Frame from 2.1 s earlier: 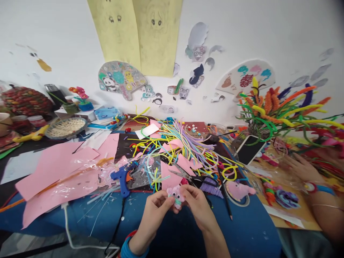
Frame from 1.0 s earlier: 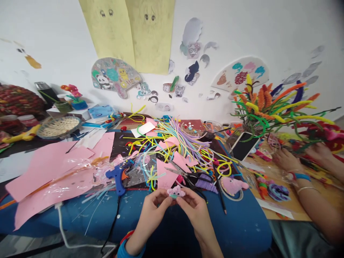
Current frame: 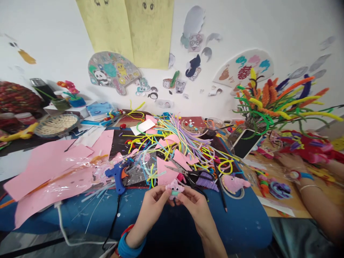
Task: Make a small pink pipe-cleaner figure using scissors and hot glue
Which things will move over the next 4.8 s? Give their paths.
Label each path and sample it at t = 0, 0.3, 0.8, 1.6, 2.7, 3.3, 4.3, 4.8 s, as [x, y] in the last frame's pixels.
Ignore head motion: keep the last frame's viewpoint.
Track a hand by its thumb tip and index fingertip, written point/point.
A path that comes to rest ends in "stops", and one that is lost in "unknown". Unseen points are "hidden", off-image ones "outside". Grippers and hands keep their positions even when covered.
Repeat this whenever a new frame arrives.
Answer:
small pink pipe-cleaner figure with mint wrap: [175, 190] [174, 191] [177, 194] [176, 194] [175, 198] [174, 198] [144, 176] [158, 181]
pink paper triangle: [166, 172] [166, 172] [166, 172] [166, 172] [166, 172] [166, 172] [162, 179] [164, 178]
left hand: [173, 189]/[174, 197] [174, 190]/[176, 199] [174, 196]/[172, 200] [169, 196]/[169, 198] [171, 202]/[170, 205] [173, 199]/[168, 201] [144, 177]/[146, 176] [156, 184]/[156, 185]
right hand: [177, 193]/[175, 191] [177, 193]/[174, 200] [179, 196]/[176, 188] [178, 193]/[177, 195] [179, 197]/[175, 197] [177, 199]/[177, 198] [164, 177]/[157, 175] [161, 183]/[160, 186]

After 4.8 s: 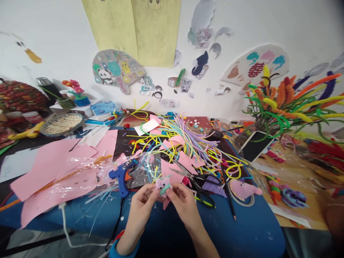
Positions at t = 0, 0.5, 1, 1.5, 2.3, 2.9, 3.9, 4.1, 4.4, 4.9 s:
small pink pipe-cleaner figure with mint wrap: [163, 186] [165, 196] [155, 196] [152, 191] [150, 191] [163, 226] outside [176, 256] [177, 249] outside
mint green pipe cleaner: [162, 178] [162, 178] [162, 178] [157, 180] [242, 249] [209, 246] [223, 257] [216, 255] [212, 256] outside
long yellow pipe cleaner: hidden hidden hidden hidden hidden [241, 253] outside stops
left hand: [161, 190]/[161, 190] [170, 200]/[169, 198] [159, 196]/[159, 194] [155, 190]/[155, 188] [155, 191]/[154, 191] [166, 227]/[166, 219] [172, 244]/[175, 250] [173, 242]/[174, 234] [169, 239]/[173, 233] [172, 239]/[172, 248]
right hand: [166, 189]/[165, 192] [172, 193]/[171, 194] [196, 182]/[190, 177] [165, 177]/[165, 182] [209, 222]/[206, 228] [176, 241]/[169, 243] [184, 257]/outside [186, 253]/outside [187, 249]/[185, 254] outside

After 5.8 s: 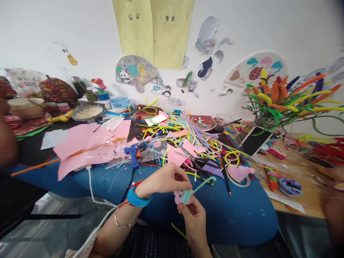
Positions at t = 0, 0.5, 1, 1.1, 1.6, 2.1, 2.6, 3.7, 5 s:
small pink pipe-cleaner figure with mint wrap: [183, 196] [169, 183] [175, 173] [176, 172] [181, 173] [182, 184] [182, 186] [179, 179] [182, 181]
mint green pipe cleaner: [203, 184] [200, 178] [174, 148] [179, 144] [190, 148] stops
left hand: [191, 188]/[191, 192] [173, 172]/[170, 177] [178, 167]/[174, 164] [178, 166]/[175, 163] [173, 180]/[179, 183] [171, 194]/[178, 192] [174, 191]/[182, 191] [178, 172]/[176, 177] [182, 176]/[179, 180]
right hand: [178, 203]/[182, 208] [201, 197]/[202, 199] [184, 148]/[178, 141] [196, 148]/[190, 141] [213, 158]/[211, 159] [197, 185]/[191, 178] [191, 191]/[184, 194] [193, 205]/[184, 203] [189, 235]/[183, 242]

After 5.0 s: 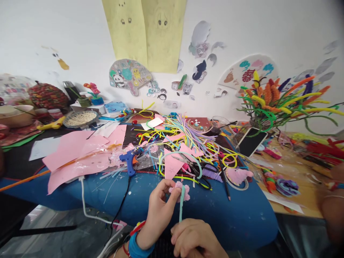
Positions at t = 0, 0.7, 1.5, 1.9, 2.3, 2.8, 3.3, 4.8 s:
small pink pipe-cleaner figure with mint wrap: [180, 191] [186, 201] [193, 222] [184, 203] [179, 200] [185, 225] [183, 197] [176, 192]
left hand: [180, 186]/[177, 190] [186, 195]/[179, 193] [188, 213]/[180, 213] [183, 195]/[181, 195] [181, 192]/[182, 198] [193, 226]/[189, 213] [182, 196]/[184, 199] [177, 183]/[179, 194]
right hand: [189, 255]/outside [224, 224]/[223, 232] [275, 248]/[271, 256] [197, 206]/[192, 208] [195, 214]/[188, 209] [204, 198]/[196, 196] [195, 222]/[192, 218] [185, 234]/[179, 238]

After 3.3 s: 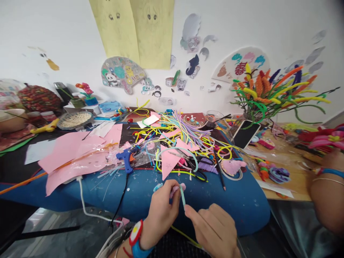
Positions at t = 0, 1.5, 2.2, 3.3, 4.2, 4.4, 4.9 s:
small pink pipe-cleaner figure with mint wrap: [178, 189] [171, 185] [168, 188] hidden [160, 196] [165, 200] [168, 205]
left hand: [177, 189]/[179, 191] [172, 176]/[174, 186] [168, 175]/[170, 188] [181, 195]/[183, 187] [166, 183]/[166, 189] [172, 186]/[172, 192] [179, 197]/[177, 200]
right hand: [190, 211]/[187, 207] [180, 222]/[174, 226] [193, 202]/[188, 202] [200, 195]/[194, 189] [202, 202]/[199, 203] [191, 208]/[187, 198] [182, 205]/[179, 206]

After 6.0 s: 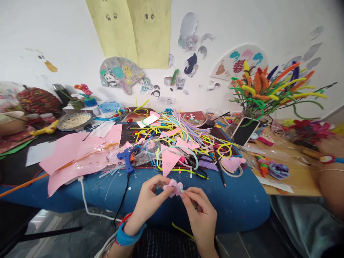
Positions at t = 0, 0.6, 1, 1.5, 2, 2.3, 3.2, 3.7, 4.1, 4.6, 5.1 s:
small pink pipe-cleaner figure with mint wrap: [174, 188] [178, 190] [178, 191] [178, 194] [180, 188] [181, 184] [181, 187] [180, 186] [178, 188] [178, 193] [179, 208]
left hand: [174, 187]/[172, 187] [172, 198]/[178, 196] [169, 199]/[179, 194] [176, 194]/[182, 191] [178, 188]/[180, 189] [179, 183]/[180, 185] [181, 182]/[181, 186] [181, 181]/[180, 186] [176, 181]/[176, 185] [178, 187]/[179, 190] [180, 199]/[182, 204]
right hand: [183, 195]/[181, 198] [181, 196]/[181, 206] [178, 196]/[179, 201] [182, 192]/[181, 198] [185, 190]/[180, 185] [186, 186]/[188, 187] [183, 189]/[182, 190] [184, 189]/[181, 190] [184, 189]/[184, 188] [183, 191]/[181, 200] [179, 204]/[180, 201]

